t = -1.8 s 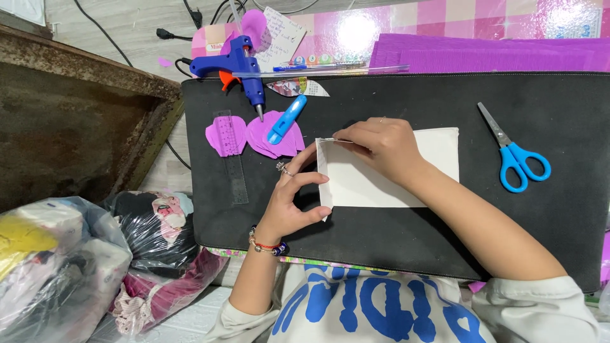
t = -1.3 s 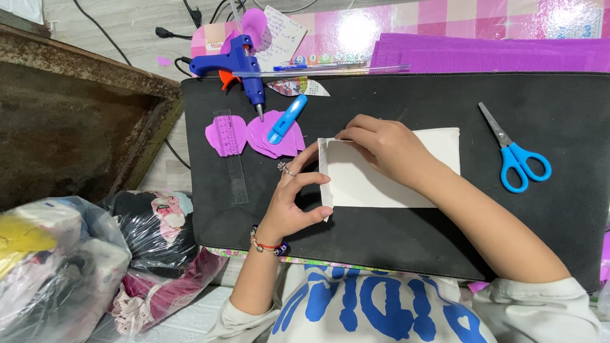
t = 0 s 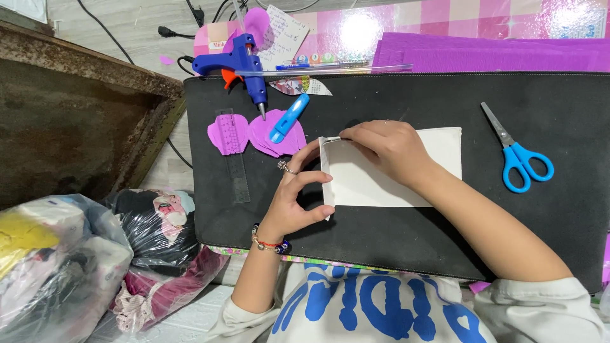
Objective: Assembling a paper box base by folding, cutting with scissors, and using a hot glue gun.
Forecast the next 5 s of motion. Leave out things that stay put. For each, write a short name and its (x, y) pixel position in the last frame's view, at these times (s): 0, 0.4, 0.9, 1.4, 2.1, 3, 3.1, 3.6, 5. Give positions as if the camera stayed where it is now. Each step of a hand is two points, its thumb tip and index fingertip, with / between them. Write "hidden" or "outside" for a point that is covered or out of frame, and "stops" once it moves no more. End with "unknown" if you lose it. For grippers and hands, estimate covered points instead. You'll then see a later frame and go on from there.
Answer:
white cardboard piece with handwriting and printed back: (327, 177) (327, 178) (327, 176) (329, 176) (329, 177) (327, 177) (327, 177) (326, 178) (318, 187)
small white cardboard rectangle: (338, 139) (338, 139) (343, 138) (344, 137) (345, 137) (346, 137) (345, 137) (346, 124) (381, 108)
right hand: (353, 138)/(344, 137) (352, 139)/(343, 137) (353, 138)/(344, 135) (352, 137)/(344, 134) (351, 137)/(344, 134) (351, 136)/(343, 134) (352, 136)/(344, 133) (358, 131)/(352, 128) (349, 68)/(354, 64)

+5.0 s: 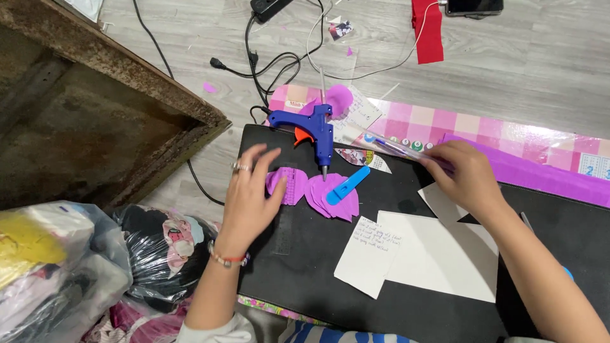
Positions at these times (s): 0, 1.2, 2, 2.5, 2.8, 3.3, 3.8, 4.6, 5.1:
long clear glue stick: (400, 149) (507, 170) stops
large stack of purple paper petals: (331, 197) (331, 197) (332, 201) (334, 201) (332, 220) (596, 238) (574, 231) stops
blue paper cutter: (348, 185) (348, 185) (353, 192) (403, 216) (418, 247) outside (581, 240) stops
small stack of purple paper petals: (288, 185) (288, 185) (288, 185) (288, 185) (288, 185) (288, 185) (288, 185) (290, 190) (375, 208)
clear plastic ruler: (285, 212) (285, 212) (285, 212) (285, 212) (285, 212) (285, 212) (285, 212) (288, 214) (361, 220)
blue-handled scissors: (526, 221) (526, 221) (526, 221) (526, 221) (526, 221) (526, 221) (526, 221) (526, 221) (543, 260)
left hand: (285, 176)/(277, 151) (296, 137)/(303, 107) (329, 202)/(307, 175) (332, 208)/(319, 192) (337, 228)/(325, 200) (589, 232)/(607, 216) (530, 255)/(548, 206) (296, 200)/(277, 181) (383, 225)/(375, 188)
right hand: (423, 161)/(426, 157) (498, 180)/(492, 166) (359, 196)/(353, 184) (407, 233)/(399, 212) (431, 267)/(420, 243) outside (593, 260)/outside (328, 257)/(331, 241) (543, 283)/(580, 266)

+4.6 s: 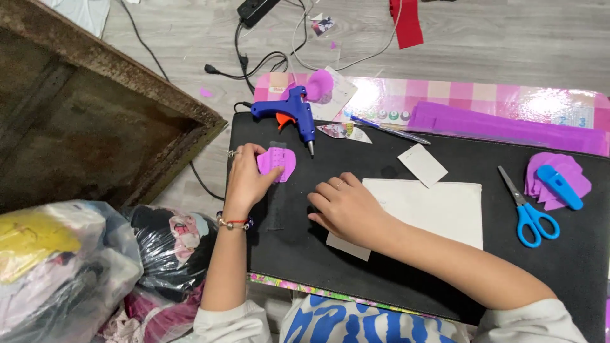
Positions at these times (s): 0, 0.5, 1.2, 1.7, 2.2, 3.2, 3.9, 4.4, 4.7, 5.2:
large white cardboard rectangle: (426, 212) (426, 212) (426, 212) (426, 212) (421, 213) (400, 216) stops
blue hot glue gun: (294, 109) (294, 109) (294, 109) (294, 109) (294, 109) (95, 189) (187, 187) (231, 186) (313, 153) (337, 170)
small stack of purple paper petals: (277, 164) (343, 159) (506, 179) (496, 168) stops
clear plastic ruler: (276, 186) (335, 170) (429, 165) (472, 163) stops
blue-handled scissors: (526, 211) (523, 208) (534, 255) stops
left hand: (281, 170)/(263, 154) (349, 168)/(339, 136) (510, 155)/(524, 154) (362, 226)/(363, 199) (268, 159)/(278, 133) (130, 190)/(130, 164) outside/(50, 342) (233, 207)/(211, 179) (306, 161)/(300, 147) (308, 165)/(316, 168)
right hand: (312, 216)/(314, 202) (521, 226)/(554, 206) (542, 271)/(553, 246) (476, 254)/(461, 232) (377, 215)/(367, 187) (356, 183)/(344, 174) (414, 193)/(403, 185) (397, 198)/(385, 192) (400, 218)/(387, 210) (393, 224)/(380, 220)

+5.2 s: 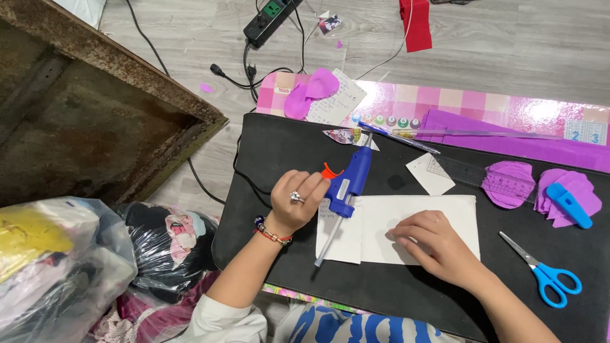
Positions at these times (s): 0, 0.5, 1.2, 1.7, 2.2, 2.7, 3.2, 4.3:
blue hot glue gun: (348, 183) (346, 202) (335, 202) (336, 179) (332, 196) (333, 198) (331, 200) (312, 169)
left hand: (318, 177)/(327, 181) (316, 178)/(318, 191) (303, 190)/(299, 189) (312, 169)/(312, 173) (303, 197)/(318, 208) (306, 204)/(320, 210) (297, 198)/(300, 194) (344, 257)/(320, 227)
right hand: (403, 241)/(389, 235) (403, 240)/(389, 234) (403, 240)/(390, 233) (403, 240)/(391, 234) (402, 239)/(389, 232) (400, 235)/(392, 232) (400, 236)/(393, 232) (389, 251)/(389, 218)

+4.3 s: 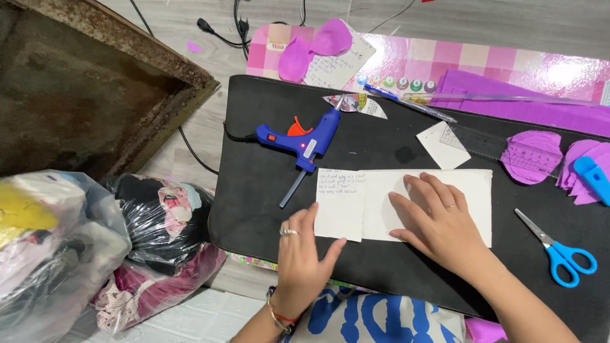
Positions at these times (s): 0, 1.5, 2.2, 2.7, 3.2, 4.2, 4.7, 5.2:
white cardboard piece with handwriting and printed back: (340, 205) (417, 216) (446, 214) (353, 199) (350, 198) (360, 199) stops
left hand: (343, 238)/(317, 206) (376, 265)/(371, 202) (372, 272)/(373, 181) (348, 262)/(349, 185) (359, 242)/(367, 178) (366, 237)/(374, 171) stops
right hand: (393, 231)/(394, 196) (434, 239)/(424, 228) (454, 244)/(451, 223) (350, 223)/(355, 213) (382, 237)/(377, 197) (410, 241)/(401, 200) (410, 241)/(401, 200) (515, 181)/(506, 175)

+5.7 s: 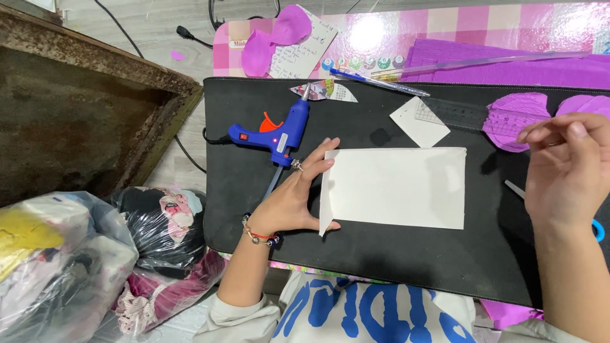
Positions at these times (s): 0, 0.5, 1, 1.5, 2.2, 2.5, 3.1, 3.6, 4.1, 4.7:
white cardboard piece with handwriting and printed back: (327, 192) (368, 222) (397, 197) (399, 199) (399, 198) (398, 196) (400, 194) (398, 193) (393, 199) (332, 196)
left hand: (342, 228)/(335, 163) (384, 254)/(384, 184) (409, 241)/(416, 168) (410, 240)/(417, 169) (401, 254)/(418, 169) (400, 205)/(413, 171) (408, 206)/(416, 171) (403, 208)/(413, 172) (401, 241)/(409, 174) (344, 234)/(342, 162)
right hand: (570, 129)/(559, 125) (583, 124)/(571, 123) (554, 133)/(545, 132) (433, 226)/(415, 222) (421, 238)/(396, 224) (424, 236)/(397, 225) (427, 245)/(399, 227) (426, 248)/(397, 226) (432, 238)/(406, 218) (420, 145)/(441, 138)

